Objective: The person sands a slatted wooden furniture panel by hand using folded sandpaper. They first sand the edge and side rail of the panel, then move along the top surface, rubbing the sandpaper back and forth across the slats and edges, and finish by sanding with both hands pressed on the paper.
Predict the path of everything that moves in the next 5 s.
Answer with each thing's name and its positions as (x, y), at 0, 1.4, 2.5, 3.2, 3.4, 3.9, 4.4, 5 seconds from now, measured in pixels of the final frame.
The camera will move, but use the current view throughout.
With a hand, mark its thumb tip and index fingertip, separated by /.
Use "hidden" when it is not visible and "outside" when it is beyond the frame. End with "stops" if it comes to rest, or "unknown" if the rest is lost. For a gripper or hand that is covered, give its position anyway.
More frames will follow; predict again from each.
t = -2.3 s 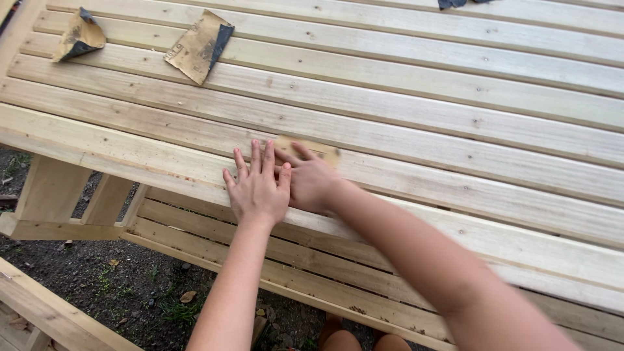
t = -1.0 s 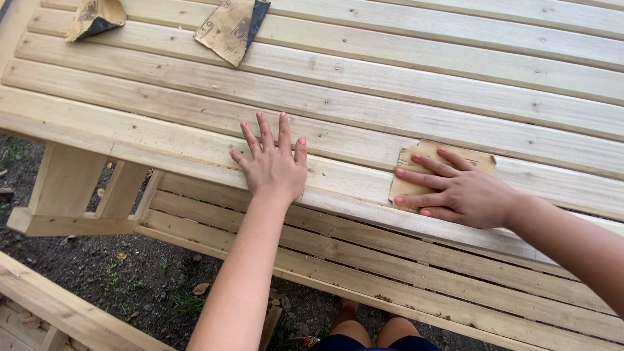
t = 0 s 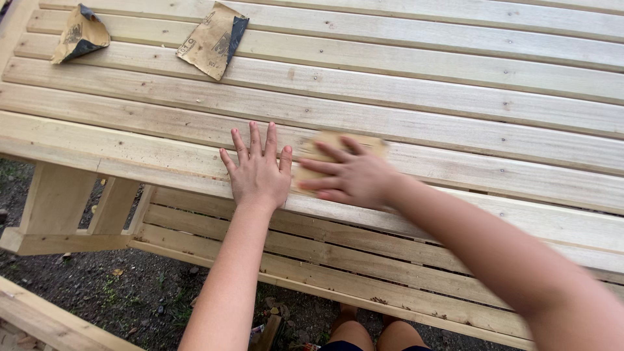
flat tan sandpaper sheet: (341, 166) (467, 182) (355, 168) (363, 171) (467, 190) (298, 159) (379, 162) (358, 162)
left hand: (288, 149)/(270, 123) (315, 148)/(283, 126) (323, 152)/(297, 125) (333, 153)/(314, 125) (306, 147)/(288, 119) (293, 142)/(279, 117) (301, 141)/(287, 112) (312, 137)/(298, 111)
right hand: (323, 199)/(303, 186) (442, 220)/(410, 209) (342, 209)/(320, 197) (347, 210)/(327, 197) (433, 220)/(400, 204) (277, 191)/(263, 166) (352, 191)/(334, 171) (331, 156)/(337, 121)

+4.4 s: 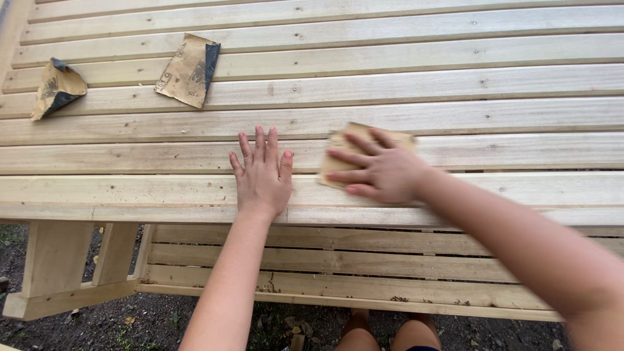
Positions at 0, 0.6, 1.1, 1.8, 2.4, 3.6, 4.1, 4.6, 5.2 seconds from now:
flat tan sandpaper sheet: (368, 158) (347, 162) (336, 170) (340, 148) (350, 157) (339, 177) (341, 173) (340, 160) (340, 164)
left hand: (288, 151)/(269, 126) (299, 146)/(281, 123) (295, 144)/(277, 120) (337, 160)/(321, 117) (343, 180)/(331, 120) (352, 217)/(331, 140) (356, 210)/(336, 135) (353, 206)/(335, 134) (354, 196)/(335, 131)
right hand: (346, 190)/(326, 175) (320, 160)/(319, 126) (302, 178)/(307, 137) (317, 172)/(330, 120) (332, 159)/(333, 120) (327, 188)/(331, 132) (329, 188)/(339, 133) (331, 188)/(344, 136) (329, 178)/(339, 135)

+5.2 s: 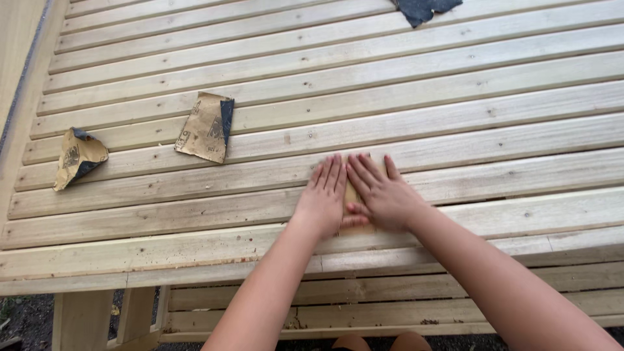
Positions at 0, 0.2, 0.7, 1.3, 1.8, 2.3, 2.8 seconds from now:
flat tan sandpaper sheet: (353, 195) (354, 204) (358, 200) (358, 197) (361, 207) (356, 193) (344, 178)
left hand: (371, 225)/(344, 163) (371, 233)/(346, 170) (375, 237)/(347, 167) (374, 231)/(348, 164) (376, 242)/(352, 171) (374, 234)/(349, 163) (362, 217)/(337, 148)

